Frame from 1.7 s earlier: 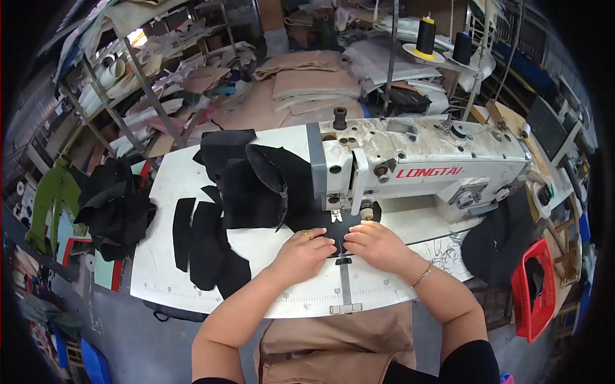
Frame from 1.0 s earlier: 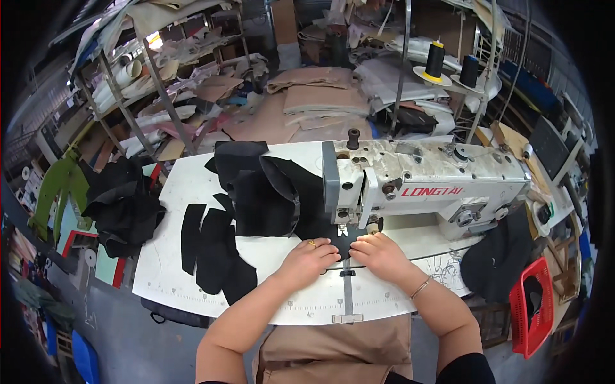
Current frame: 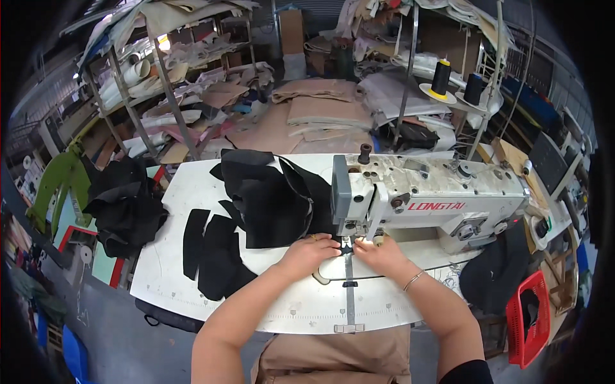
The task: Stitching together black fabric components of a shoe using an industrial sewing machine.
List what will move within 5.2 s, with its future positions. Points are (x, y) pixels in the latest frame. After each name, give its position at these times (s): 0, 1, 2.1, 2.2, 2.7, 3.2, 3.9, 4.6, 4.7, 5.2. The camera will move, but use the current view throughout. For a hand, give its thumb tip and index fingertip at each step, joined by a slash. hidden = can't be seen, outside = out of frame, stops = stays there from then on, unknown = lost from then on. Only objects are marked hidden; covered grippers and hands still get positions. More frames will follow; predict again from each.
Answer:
bunch of stitched black shoe uppers: (266, 200) (266, 200) (266, 200) (266, 200) (285, 195) (309, 144) hidden hidden hidden (291, 144)
large curved black fabric panel: (491, 272) (491, 272) (491, 272) (491, 272) (491, 272) (491, 272) (521, 271) (497, 303) (455, 313) (339, 326)
left hand: (325, 257)/(338, 252) (329, 250)/(341, 245) (326, 249)/(341, 243) (320, 247)/(334, 240) (254, 177)/(248, 172) (275, 184)/(276, 176) (374, 359)/(393, 348) (439, 313)/(448, 292) (416, 316)/(415, 284) (290, 333)/(266, 298)
right hand: (361, 255)/(360, 250) (470, 255)/(479, 244) (444, 272)/(462, 254) (435, 283)/(449, 266) (430, 290)/(435, 284) (474, 314)/(485, 313) (497, 287)/(499, 297) (472, 332)/(467, 312) (426, 354)/(424, 346) (357, 296)/(360, 269)

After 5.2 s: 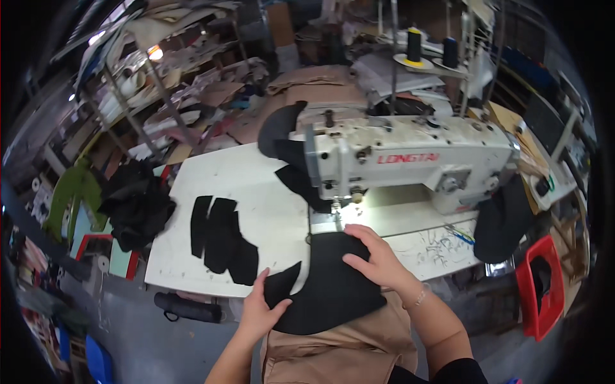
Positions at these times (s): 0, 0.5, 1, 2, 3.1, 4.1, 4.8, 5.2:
large curved black fabric panel: (332, 288) (328, 303) (316, 305) (316, 305) (348, 276) (370, 262) stops
narrow curved black fabric strip: (199, 225) (205, 227) (195, 195) (240, 217) (237, 296) (315, 262) stops
left hand: (291, 302)/(267, 269) (204, 211)/(191, 204) (196, 186)/(197, 178) (233, 191)/(228, 188) (254, 276)/(263, 246) (327, 222)/(324, 217) stops
right hand: (350, 260)/(350, 233) (348, 265)/(352, 236) (256, 245)/(257, 210) (256, 247)/(259, 234) (372, 242)/(364, 227) (350, 225)/(370, 218) (351, 222)/(370, 211) (351, 222)/(367, 210)

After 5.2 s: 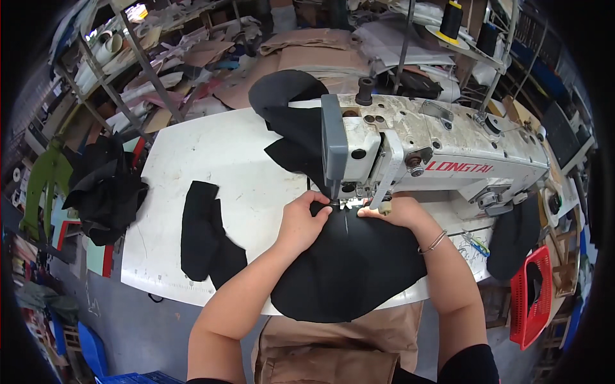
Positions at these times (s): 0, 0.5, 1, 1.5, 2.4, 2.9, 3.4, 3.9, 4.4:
large curved black fabric panel: (377, 263) (377, 261) (377, 256) (378, 257) (385, 245) (383, 246) (383, 247) (385, 238) (383, 231)
narrow curved black fabric strip: (316, 263) (317, 262) (323, 258) (323, 259) (325, 242) (323, 239) (326, 239) (326, 237) (325, 226)
left hand: (328, 209)/(322, 202) (333, 210)/(327, 202) (333, 206)/(328, 196) (331, 210)/(328, 197) (339, 287)/(368, 268) (324, 267)/(333, 253) (328, 252)/(333, 238) (335, 279)/(350, 266) (332, 251)/(341, 238)
right hand: (358, 216)/(374, 200) (358, 215)/(373, 195) (489, 221)/(499, 211) (471, 228)/(485, 213) (367, 310)/(357, 292) (369, 309)/(354, 292) (363, 293)/(349, 275) (361, 291)/(352, 276) (370, 274)/(361, 257)

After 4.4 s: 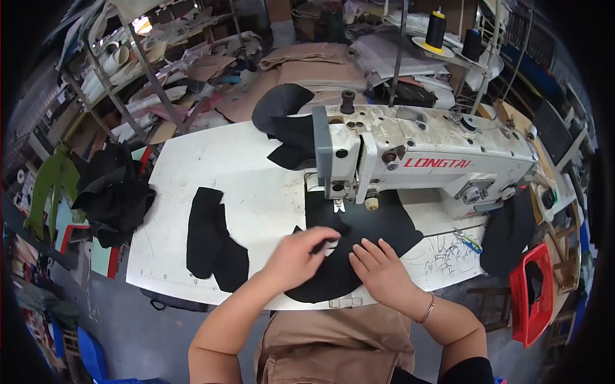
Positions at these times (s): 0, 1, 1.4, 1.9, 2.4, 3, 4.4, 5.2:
large curved black fabric panel: (375, 230) (376, 234) (375, 233) (375, 232) (371, 226) (368, 220) (361, 224) (359, 223)
narrow curved black fabric strip: (320, 227) (318, 230) (318, 229) (318, 228) (318, 218) (318, 210) stops
left hand: (327, 249)/(335, 237) (321, 266)/(336, 255) (320, 265)/(332, 253) (322, 266)/(332, 255) (322, 253)/(332, 242) (323, 243)/(332, 233) (321, 241)/(333, 231) (323, 238)/(333, 230)
right hand: (364, 272)/(355, 256) (355, 284)/(346, 267) (354, 287)/(342, 270) (355, 285)/(343, 271) (356, 269)/(346, 256) (356, 259)/(348, 246) (368, 252)/(355, 242) (354, 259)/(345, 249)

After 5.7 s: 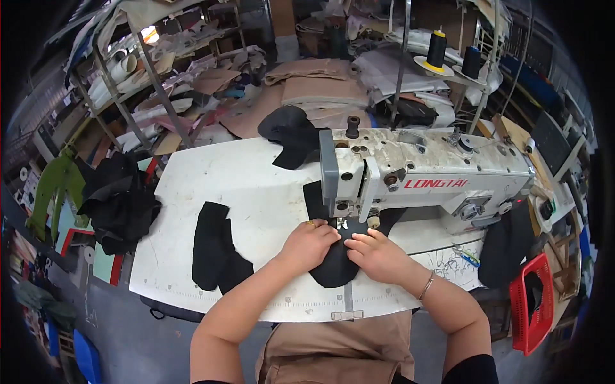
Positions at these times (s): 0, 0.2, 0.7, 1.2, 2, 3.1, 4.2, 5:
narrow curved black fabric strip: (319, 213) (320, 212) (318, 213) (317, 213) (315, 205) (316, 196) (308, 211) (308, 211)
left hand: (328, 245)/(337, 238) (328, 242)/(337, 235) (325, 245)/(337, 237) (326, 249)/(338, 241) (326, 240)/(335, 233) (320, 234)/(326, 215) (324, 236)/(328, 226) (323, 246)/(330, 233)
right hand: (359, 262)/(354, 257) (361, 263)/(355, 257) (370, 261)/(360, 254) (367, 256)/(362, 250) (369, 244)/(359, 236) (386, 213)/(388, 205) (361, 266)/(345, 251) (375, 240)/(369, 234)

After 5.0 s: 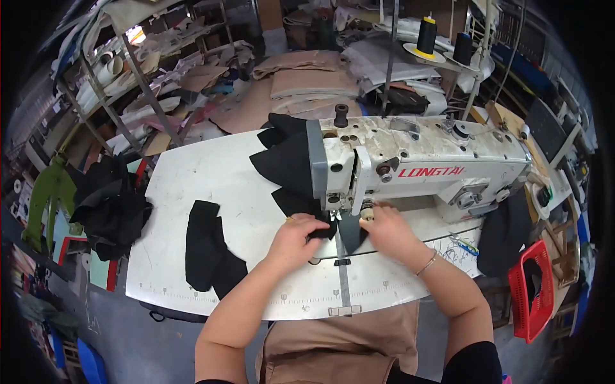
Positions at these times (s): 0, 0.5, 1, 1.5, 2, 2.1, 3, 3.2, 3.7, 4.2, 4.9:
large curved black fabric panel: (351, 228) (347, 224) (349, 226) (348, 224) (348, 223) (347, 222) (347, 219) (346, 219) (345, 217) (293, 155) (296, 151)
left hand: (317, 239)/(324, 225) (313, 257)/(329, 243) (314, 257)/(325, 247) (320, 256)/(329, 246) (323, 255)/(333, 245) (324, 254)/(334, 246) (320, 251)/(332, 242) (322, 248)/(331, 240) (322, 248)/(332, 243) (322, 241)/(331, 234) (319, 234)/(329, 228)
right hand: (371, 231)/(364, 225) (359, 251)/(351, 246) (350, 259)/(340, 251) (353, 255)/(344, 248) (358, 252)/(350, 247) (356, 253)/(348, 248) (356, 248)/(348, 242) (359, 247)/(351, 240) (357, 245)/(351, 239) (360, 234)/(354, 229) (362, 224)/(351, 216)

